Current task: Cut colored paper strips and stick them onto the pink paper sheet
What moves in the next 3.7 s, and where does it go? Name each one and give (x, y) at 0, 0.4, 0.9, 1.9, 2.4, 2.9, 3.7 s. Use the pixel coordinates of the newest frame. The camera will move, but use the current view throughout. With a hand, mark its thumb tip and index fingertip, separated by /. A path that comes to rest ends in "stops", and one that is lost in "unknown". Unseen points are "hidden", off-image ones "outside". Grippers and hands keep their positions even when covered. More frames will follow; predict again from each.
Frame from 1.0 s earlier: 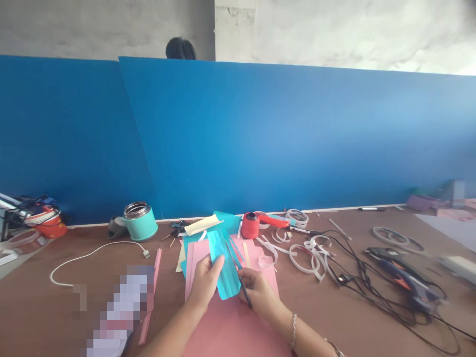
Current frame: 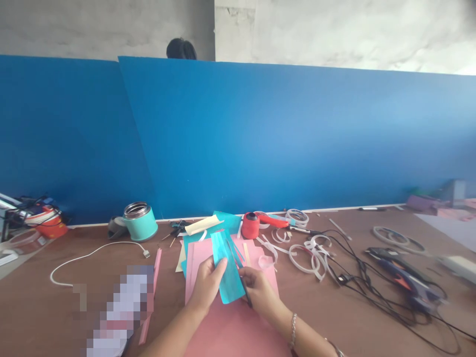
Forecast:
teal paper piece: (228, 267) (229, 270) (232, 271) (234, 275) (236, 276) (235, 277) (205, 256)
left hand: (230, 256)/(232, 261) (232, 258)/(234, 265) (235, 261)/(238, 263) (238, 265)/(240, 271) (240, 267)/(243, 277) (239, 268)/(239, 283) (206, 256)/(204, 247)
right hand: (236, 288)/(231, 284) (236, 287)/(230, 282) (233, 286)/(230, 281) (233, 282)/(230, 279) stops

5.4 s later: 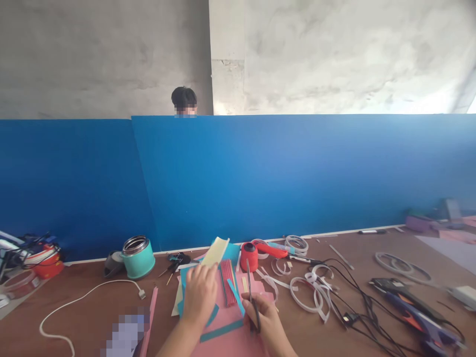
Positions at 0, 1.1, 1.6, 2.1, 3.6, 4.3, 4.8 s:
black-handled scissors: hidden (260, 298) (262, 299) (244, 322) stops
pale yellow paper piece: (213, 256) (241, 304) (238, 300) (206, 273) (213, 275) stops
left hand: (210, 277)/(218, 266) (238, 313)/(237, 321) (235, 308)/(235, 314) (210, 284)/(211, 285) (216, 288)/(215, 295) stops

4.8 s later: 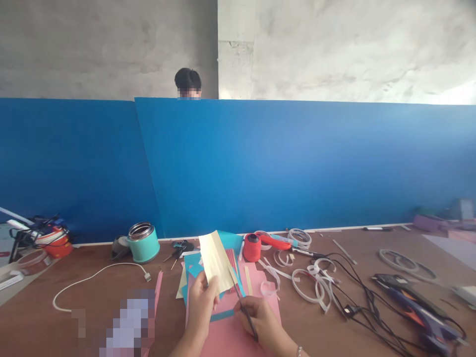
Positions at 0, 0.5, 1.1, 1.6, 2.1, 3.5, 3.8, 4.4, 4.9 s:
pale yellow paper piece: (217, 263) (219, 263) (220, 263) (220, 264) (222, 265) (226, 270) (226, 271) (227, 272) (226, 277)
left hand: (219, 277)/(217, 283) (220, 278)/(218, 284) (220, 278)/(217, 284) (221, 276)/(218, 286) (223, 279)/(221, 285) (228, 283)/(224, 295) (227, 283)/(224, 292) stops
right hand: (234, 315)/(235, 317) (234, 315)/(234, 312) (237, 315)/(235, 315) (236, 314)/(235, 313) (234, 311)/(235, 310) (233, 307)/(235, 309) (233, 308)/(235, 307) (233, 307)/(238, 310) (234, 310)/(240, 314)

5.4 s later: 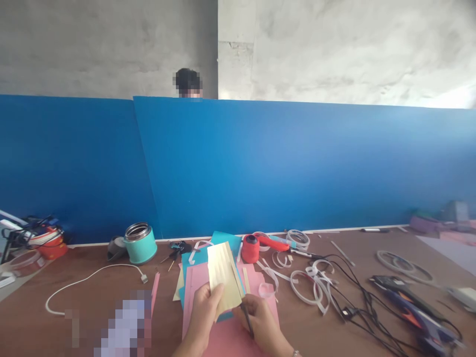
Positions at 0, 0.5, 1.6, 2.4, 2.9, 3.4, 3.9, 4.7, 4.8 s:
pale yellow paper piece: (224, 278) (226, 278) (227, 280) (228, 290) (229, 292) (229, 291) (231, 294) stops
left hand: (227, 282)/(220, 299) (229, 282)/(225, 299) (230, 285)/(228, 299) (227, 280)/(225, 296) (229, 281)/(227, 298) (228, 282)/(233, 291) (229, 283)/(236, 290) (231, 286)/(234, 296) (231, 286)/(235, 296)
right hand: (233, 311)/(241, 315) (236, 312)/(237, 313) (235, 311)/(237, 312) (237, 316)/(238, 316) (232, 310)/(232, 310) (232, 309)/(230, 307) stops

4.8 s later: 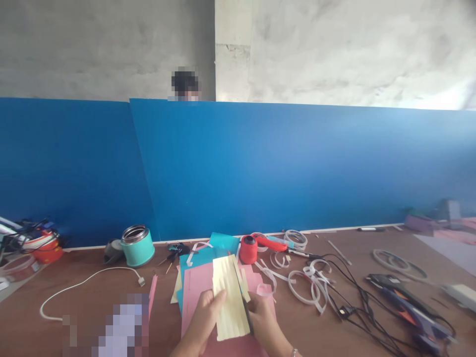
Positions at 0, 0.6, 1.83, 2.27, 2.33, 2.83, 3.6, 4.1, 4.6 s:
black-handled scissors: (244, 300) (245, 301) (246, 302) (248, 306) (250, 308) (260, 324) (262, 288) (258, 283) (259, 287)
teal paper piece: hidden hidden hidden (227, 266) (227, 266) (227, 266) (222, 262) (207, 257) (201, 257)
pale yellow paper piece: (231, 298) (232, 301) (233, 305) (203, 281) (201, 281) (210, 267) (183, 273) stops
pleated pink paper piece: hidden hidden hidden (234, 283) (234, 283) (234, 283) (234, 283) (234, 283) (230, 267)
left hand: (229, 287)/(233, 298) (231, 290)/(234, 299) (234, 294)/(238, 306) (208, 284)/(209, 280) (205, 283)/(206, 278) (207, 267)/(206, 256) (220, 274)/(222, 258) (197, 264)/(201, 256) (231, 290)/(231, 264)
right hand: (232, 307)/(231, 307) (233, 305)/(233, 309) (234, 303)/(234, 307) (244, 304)/(239, 315) (247, 307)/(241, 315) (264, 333)/(266, 338) (250, 288)/(262, 294) (255, 291)/(265, 292) (252, 289)/(258, 283)

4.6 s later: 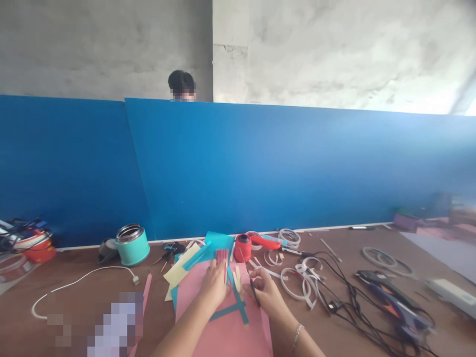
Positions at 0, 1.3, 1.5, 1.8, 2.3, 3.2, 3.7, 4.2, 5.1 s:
black-handled scissors: (252, 284) (259, 284) (259, 283) (255, 277) (258, 285) (269, 293) stops
pleated pink paper piece: (222, 263) (206, 260) stops
teal paper strip: (225, 311) (225, 311) (225, 311) (225, 311) (225, 311) (232, 295) (222, 284) (199, 262) (195, 267)
teal paper strip: (239, 299) (228, 275) (226, 272) (208, 290) (232, 295) hidden hidden hidden hidden
pale yellow paper strip: (239, 286) (239, 286) (239, 286) (239, 286) (239, 286) (239, 304) (236, 283) (206, 280) (203, 270)
left hand: (226, 287)/(226, 262) (235, 295)/(239, 300) (222, 275)/(226, 277) (206, 263)/(210, 265) (222, 306)/(226, 303) (215, 301)/(225, 288) (230, 287)/(228, 290) (211, 258)/(214, 258) (200, 292)/(213, 280)
right hand: (246, 286)/(252, 280) (246, 277)/(258, 277) (246, 278)/(258, 283) (254, 286)/(259, 281) (261, 294)/(260, 282) (247, 310)/(243, 302) (252, 299)/(245, 295) (231, 321)/(226, 289) (243, 304)/(233, 292)

